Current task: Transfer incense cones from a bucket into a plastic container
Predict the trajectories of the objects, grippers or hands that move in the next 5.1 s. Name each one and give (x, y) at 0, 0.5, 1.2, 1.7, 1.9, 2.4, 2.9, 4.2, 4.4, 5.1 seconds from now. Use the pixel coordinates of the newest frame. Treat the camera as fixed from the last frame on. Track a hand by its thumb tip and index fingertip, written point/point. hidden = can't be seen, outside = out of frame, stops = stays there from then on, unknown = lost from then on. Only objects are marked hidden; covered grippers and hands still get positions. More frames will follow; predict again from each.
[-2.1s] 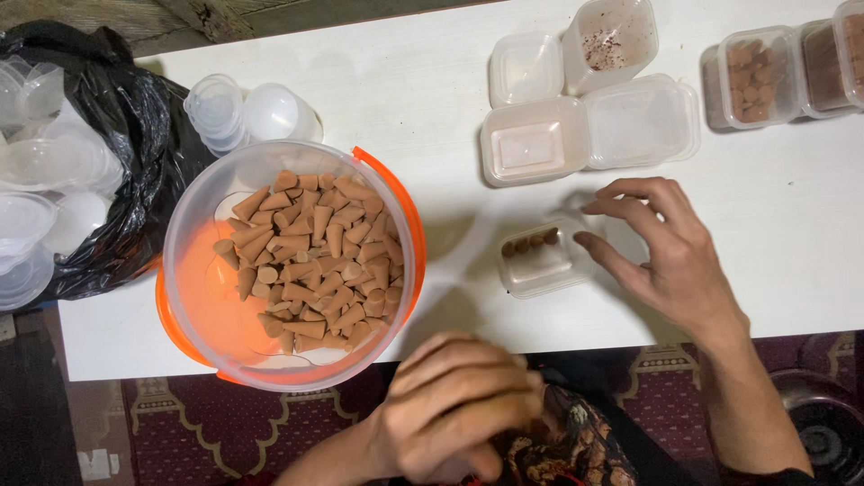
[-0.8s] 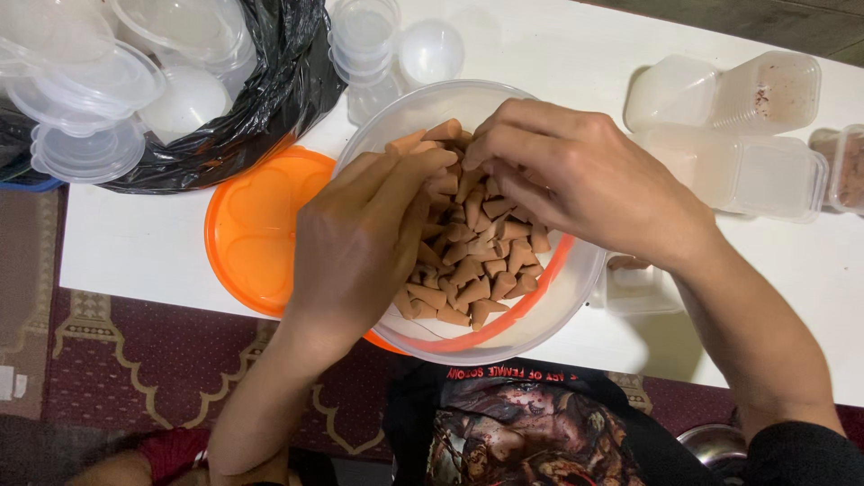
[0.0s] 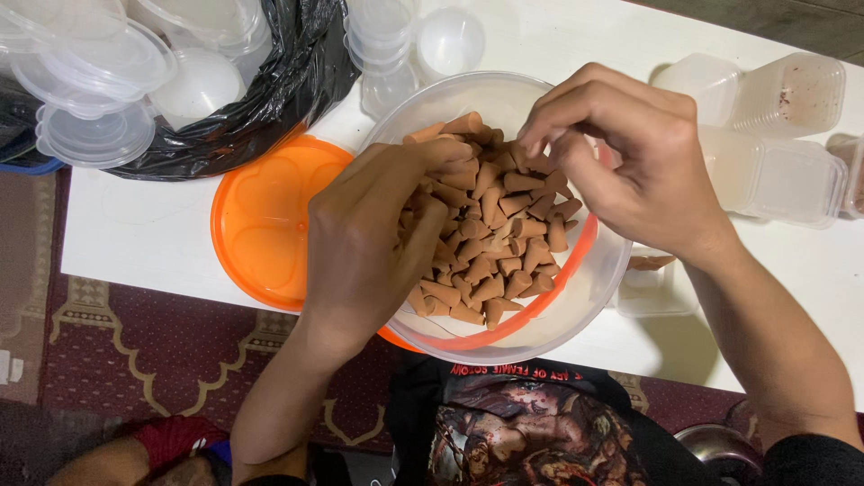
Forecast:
brown incense cone: hidden hidden hidden (582, 195) (606, 208) (652, 249) (753, 281) (640, 266) (642, 266) hidden
brown incense cone: hidden hidden hidden hidden hidden (511, 223) (720, 371) hidden hidden (632, 276)
left hand: (421, 193)/(459, 155) (416, 179)/(458, 151) (429, 164)/(427, 191) (411, 177)/(419, 178) (406, 182)/(425, 178) (528, 240)/(534, 225) (723, 375)/(732, 373) (620, 282)/(626, 280) (619, 283)/(623, 280) (637, 304)/(641, 254)
right hand: (567, 126)/(527, 143) (536, 188)/(529, 186) (567, 197)/(562, 199) (612, 222)/(620, 217) (636, 230)/(627, 223) (694, 260)/(682, 255) (807, 295)/(798, 267) (649, 287)/(644, 289) (652, 287)/(648, 288) (657, 287)/(652, 284)

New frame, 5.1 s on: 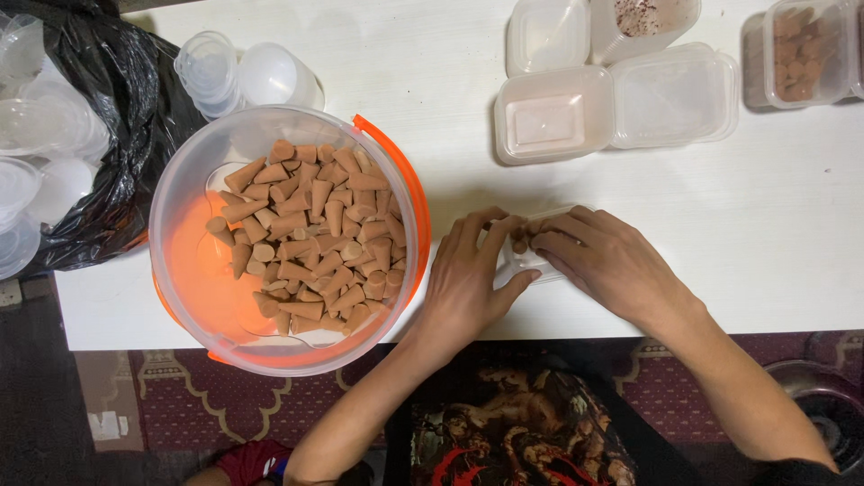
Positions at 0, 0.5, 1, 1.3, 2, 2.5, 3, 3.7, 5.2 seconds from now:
left hand: (530, 271)/(518, 220) (536, 292)/(527, 214) (527, 297)/(525, 220) (525, 296)/(520, 214) (500, 447)/(519, 351) (263, 364)/(243, 321) (212, 261)/(210, 265) (248, 219)/(255, 224) (180, 339)/(193, 327)
right hand: (537, 251)/(535, 248) (538, 250)/(540, 245) (537, 256)/(538, 245) (533, 260)/(531, 245) (593, 220)/(583, 199) (494, 216)/(491, 201) (396, 231)/(394, 221) (405, 230)/(408, 217) (357, 158)/(389, 178)

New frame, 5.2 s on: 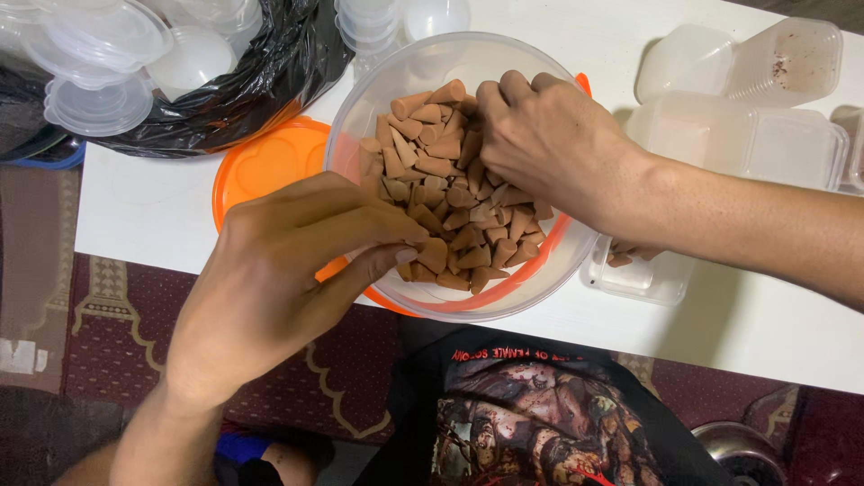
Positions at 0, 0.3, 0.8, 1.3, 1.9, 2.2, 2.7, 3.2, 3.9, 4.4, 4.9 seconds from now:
brown incense cone: (431, 254) (397, 216) (438, 237) (559, 301) (692, 307) (695, 292) hidden hidden hidden hidden hidden
brown incense cone: hidden hidden (561, 225) (658, 274) (745, 293) (728, 287) (668, 274) (662, 266) (668, 271) hidden hidden
left hand: (400, 245)/(413, 237) (379, 224)/(380, 208) (427, 249)/(438, 235) (545, 304)/(559, 298) (685, 321)/(707, 305) (690, 303)/(707, 292) (645, 274)/(670, 256) (643, 265)/(659, 257) (647, 270)/(651, 263) stops
right hand: (516, 125)/(541, 153) (590, 133)/(534, 123) (631, 219)/(582, 211) (720, 284)/(686, 254) (796, 313)/(781, 290) (774, 317)/(762, 287) (693, 294)/(679, 279) (691, 280)/(671, 263) (676, 275)/(673, 275) stops

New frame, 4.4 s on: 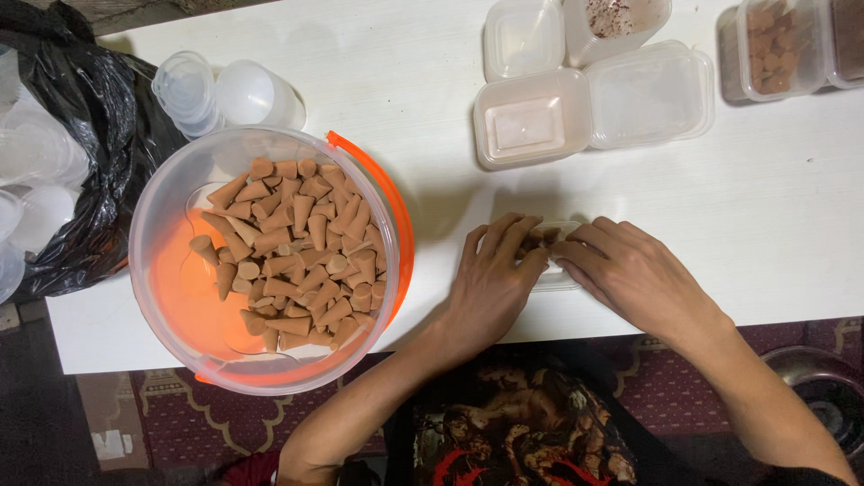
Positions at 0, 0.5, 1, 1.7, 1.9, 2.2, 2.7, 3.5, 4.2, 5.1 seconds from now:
brown incense cone: hidden hidden hidden hidden hidden hidden hidden hidden (156, 297) (69, 367)
left hand: (543, 260)/(542, 256) (543, 256)/(540, 251) (547, 263)/(540, 250) outside outside/(297, 468) (196, 414)/(188, 403) (147, 340)/(138, 343) (223, 242)/(231, 263) (83, 336)/(108, 332) (76, 372)/(57, 363)
right hand: (561, 258)/(563, 254) (560, 257)/(561, 253) (562, 261)/(564, 253) (541, 260)/(549, 241) (474, 274)/(480, 252) (347, 296)/(337, 266) (295, 248)/(297, 233) (307, 253)/(314, 228) (245, 255)/(249, 239) (236, 242)/(245, 240)

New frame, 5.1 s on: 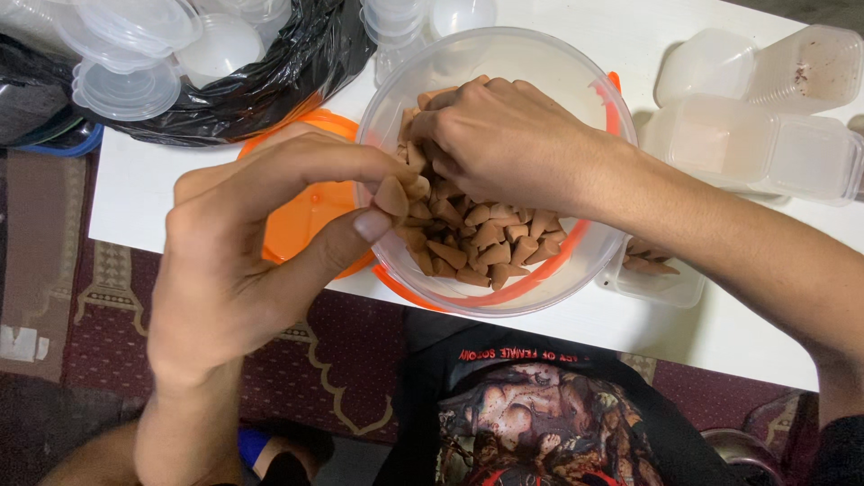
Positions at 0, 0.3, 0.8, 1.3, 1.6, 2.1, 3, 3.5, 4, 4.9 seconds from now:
brown incense cone: (391, 197) (386, 141) (498, 113) (390, 102) (382, 108) (414, 121) (518, 153) (536, 154) (716, 348) (672, 278)
brown incense cone: hidden hidden hidden hidden hidden hidden (582, 189) (622, 209) (744, 271) (720, 286)
left hand: (389, 207)/(388, 188) (397, 160)/(360, 111) (492, 131)/(505, 75) (374, 128)/(340, 50) (374, 130)/(329, 68) (422, 139)/(385, 106) (538, 167)/(529, 107) (541, 157)/(540, 150) (725, 362)/(699, 326) (667, 283)/(674, 276)
right hand: (442, 150)/(439, 153) (429, 151)/(407, 138) (453, 140)/(475, 145) (432, 150)/(453, 160) (453, 162)/(451, 153) (481, 157)/(446, 143) (574, 222)/(576, 176) (627, 216)/(594, 195) (746, 285)/(739, 253) (742, 298)/(739, 287)

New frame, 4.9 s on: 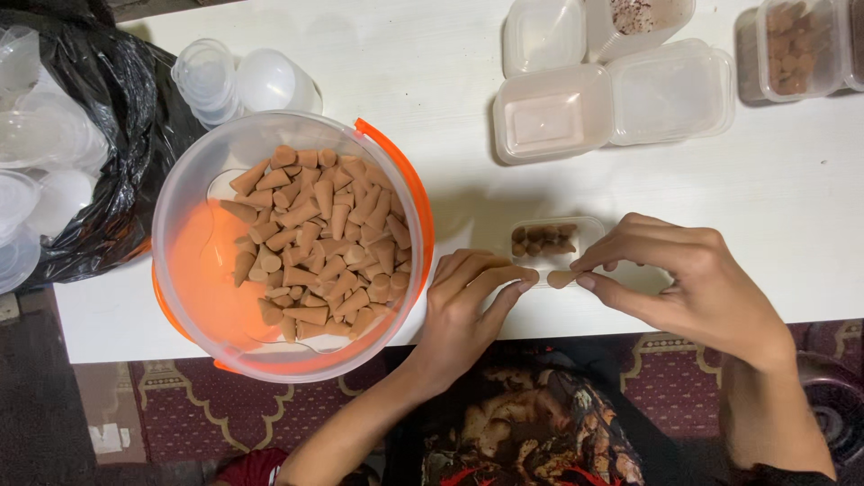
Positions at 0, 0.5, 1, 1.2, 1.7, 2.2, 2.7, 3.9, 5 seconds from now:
brown incense cone: (562, 278) (543, 263) (540, 263) (540, 263) (541, 264) (540, 265) (525, 267) hidden hidden
left hand: (526, 282)/(529, 274) (506, 277)/(521, 273) (509, 276)/(521, 276) (511, 274)/(521, 276) (505, 276)/(526, 264) (510, 284)/(531, 258) (504, 442)/(538, 421) (213, 349)/(190, 350) (294, 164)/(282, 192)
right hand: (584, 286)/(580, 275) (559, 280)/(554, 268) (550, 274)/(554, 281) (549, 274)/(553, 284) (550, 274)/(551, 282) (560, 275)/(551, 258) (553, 288)/(545, 265) (323, 241)/(313, 235) (292, 235)/(286, 224)

